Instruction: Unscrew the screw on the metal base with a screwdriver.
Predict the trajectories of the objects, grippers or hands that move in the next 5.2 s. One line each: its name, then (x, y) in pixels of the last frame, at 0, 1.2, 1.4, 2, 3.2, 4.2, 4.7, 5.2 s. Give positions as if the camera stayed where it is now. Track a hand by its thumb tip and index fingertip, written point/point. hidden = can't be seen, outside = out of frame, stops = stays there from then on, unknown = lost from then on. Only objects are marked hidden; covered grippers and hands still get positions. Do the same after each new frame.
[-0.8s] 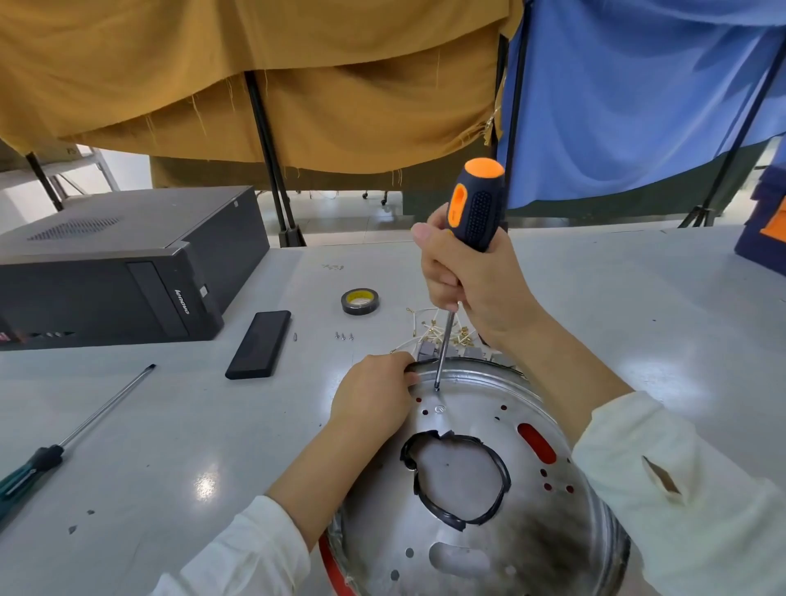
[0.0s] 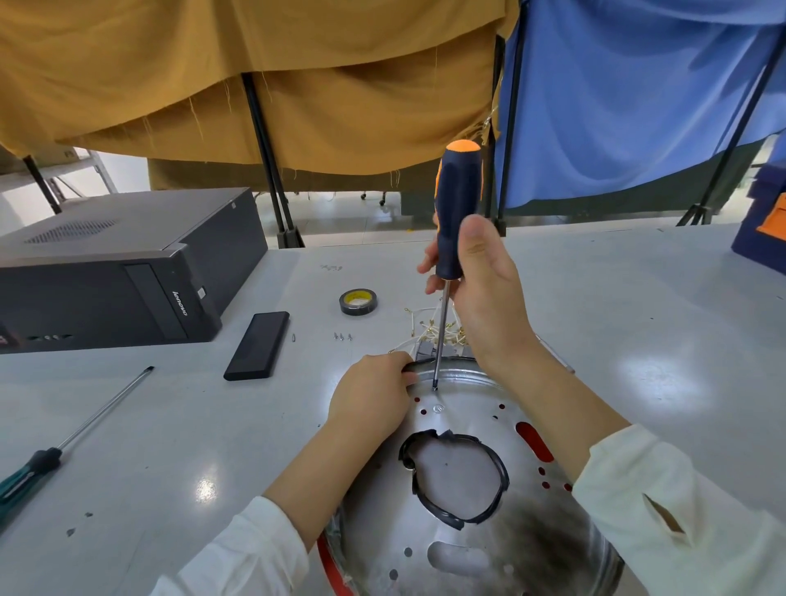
navy and orange screwdriver: (451, 252) (470, 254) (477, 253) (512, 221) (469, 388) (468, 388) (453, 330) (373, 352)
left hand: (405, 363)/(406, 371) (412, 378)/(435, 362) (429, 382)/(435, 374) (430, 375)/(435, 383) (349, 323)/(345, 325) (356, 327)/(366, 323) (421, 276)/(430, 293) (398, 306)/(405, 316)
right hand: (461, 219)/(435, 220) (479, 221)/(443, 229) (439, 248)/(440, 243) (470, 210)/(476, 257) (466, 387)/(453, 376) (461, 393)/(452, 375) (450, 338)/(428, 306) (439, 328)/(430, 276)

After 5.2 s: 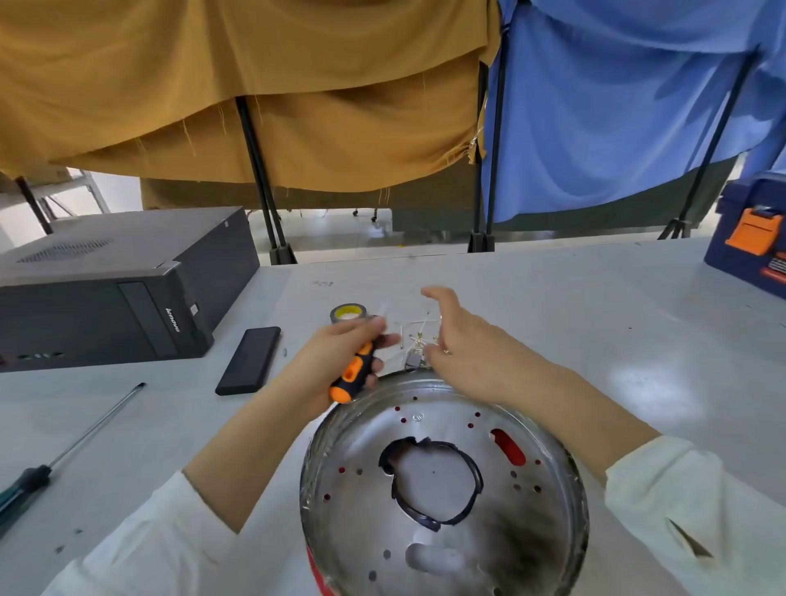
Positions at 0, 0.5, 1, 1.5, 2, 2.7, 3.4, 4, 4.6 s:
navy and orange screwdriver: (360, 362) (289, 366) (302, 359) (284, 396) stops
round metal base plate: (442, 496) (442, 496) (443, 502) (466, 538) (499, 455) (511, 459) (523, 484) (514, 484) (514, 454)
red plastic ring housing: (318, 575) (318, 575) (318, 575) (316, 580) (386, 534) (311, 529) (279, 513) (281, 509) (302, 470)
left hand: (384, 319)/(392, 329) (285, 373)/(275, 377) (304, 366)/(291, 348) (339, 425)/(351, 413) (315, 436)/(329, 411) (378, 434)/(396, 399) (365, 406)/(383, 379) (424, 454)/(382, 396) (426, 424)/(385, 375)
right hand: (423, 339)/(414, 290) (428, 397)/(426, 351) (458, 382)/(457, 338) (532, 412)/(532, 425) (581, 394)/(590, 420) (582, 396)/(588, 415) (586, 403)/(587, 423) (509, 465)/(504, 427) (506, 437)/(503, 401)

